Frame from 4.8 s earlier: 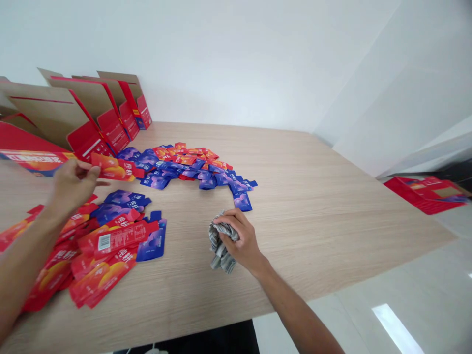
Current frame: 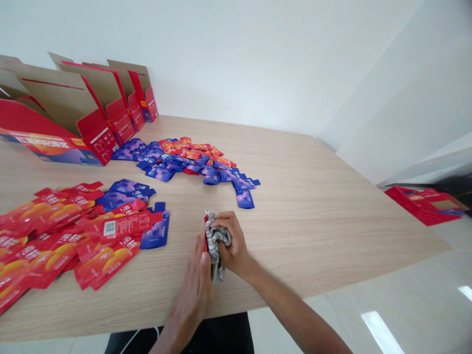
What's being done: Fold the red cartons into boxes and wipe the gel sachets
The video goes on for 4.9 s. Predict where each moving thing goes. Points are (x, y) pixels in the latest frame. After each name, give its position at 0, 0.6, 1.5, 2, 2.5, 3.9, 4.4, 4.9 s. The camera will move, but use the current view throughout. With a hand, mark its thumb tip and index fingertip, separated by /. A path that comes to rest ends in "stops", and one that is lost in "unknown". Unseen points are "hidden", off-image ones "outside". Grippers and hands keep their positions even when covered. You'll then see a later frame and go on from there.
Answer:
grey striped cloth: (217, 246) (203, 275) (217, 249) (204, 257) (214, 252) (208, 259) (201, 279) (214, 256)
red gel sachet: (206, 236) (172, 228) (178, 239) (186, 233) hidden (191, 238) (166, 242) (126, 221)
left hand: (207, 254)/(206, 238) (167, 229)/(179, 225) (169, 230)/(174, 219) (180, 242)/(200, 231) unknown
right hand: (216, 239)/(209, 230) (197, 270)/(184, 262) (219, 247)/(213, 238) (201, 255)/(192, 247) (211, 244)/(201, 235) (204, 254)/(196, 244) (194, 278)/(181, 270) (208, 253)/(199, 244)

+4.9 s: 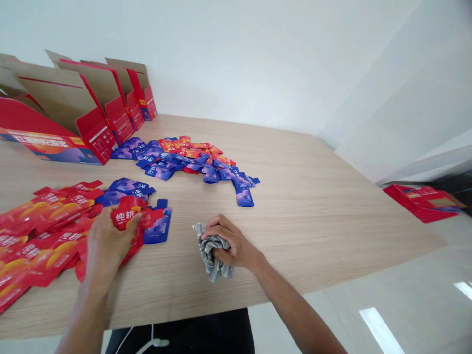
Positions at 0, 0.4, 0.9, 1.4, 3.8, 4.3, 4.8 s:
grey striped cloth: (214, 253) (215, 249) (229, 237) (235, 231) (207, 261) (215, 245) (210, 252)
red gel sachet: (126, 218) (122, 220) (126, 231) stops
blue gel sachet: hidden hidden hidden (240, 193) hidden (206, 244) (201, 230)
left hand: (142, 209)/(123, 208) (135, 209)/(117, 202) (213, 219)/(222, 214) (237, 215)/(245, 218) unknown
right hand: (208, 250)/(199, 241) (211, 246)/(202, 239) (229, 232)/(222, 225) (239, 225)/(233, 218) (203, 255)/(192, 251) (215, 235)/(205, 228) (208, 243)/(198, 237)

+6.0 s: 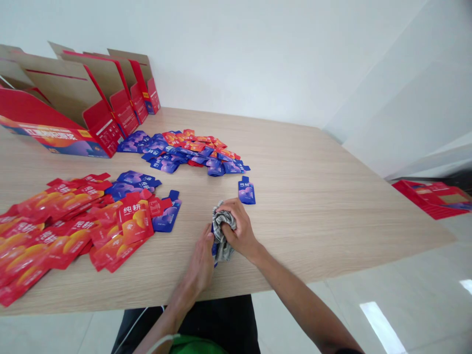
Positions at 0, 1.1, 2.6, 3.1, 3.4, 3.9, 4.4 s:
grey striped cloth: (223, 232) (233, 224) (223, 234) (211, 257) (219, 238) (213, 254) (221, 237)
blue gel sachet: (215, 244) (209, 238) hidden (188, 220) (212, 246) (193, 224) (217, 258)
right hand: (224, 222)/(215, 215) (238, 215)/(232, 208) (222, 227)/(213, 219) (201, 254)/(194, 246) (213, 231)/(207, 224) (203, 251)/(196, 244) (216, 229)/(208, 222)

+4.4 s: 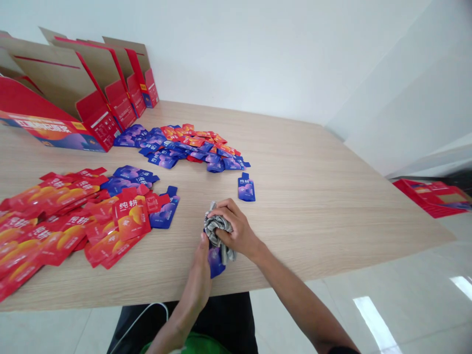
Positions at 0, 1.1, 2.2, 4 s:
grey striped cloth: (219, 234) (216, 246) (225, 234) (233, 227)
blue gel sachet: (215, 256) (199, 223) (166, 214) (172, 216)
left hand: (206, 230)/(216, 227) (187, 215)/(202, 214) (167, 219)/(172, 217) unknown
right hand: (214, 226)/(206, 219) (206, 242)/(199, 234) (218, 233)/(212, 224) (228, 222)/(223, 216)

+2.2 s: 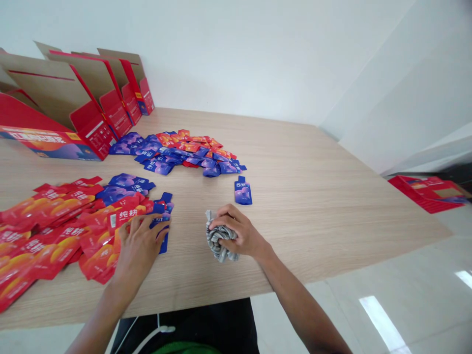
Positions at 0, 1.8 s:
grey striped cloth: (221, 240) (229, 233)
right hand: (214, 240)/(208, 230) (224, 228)/(218, 222)

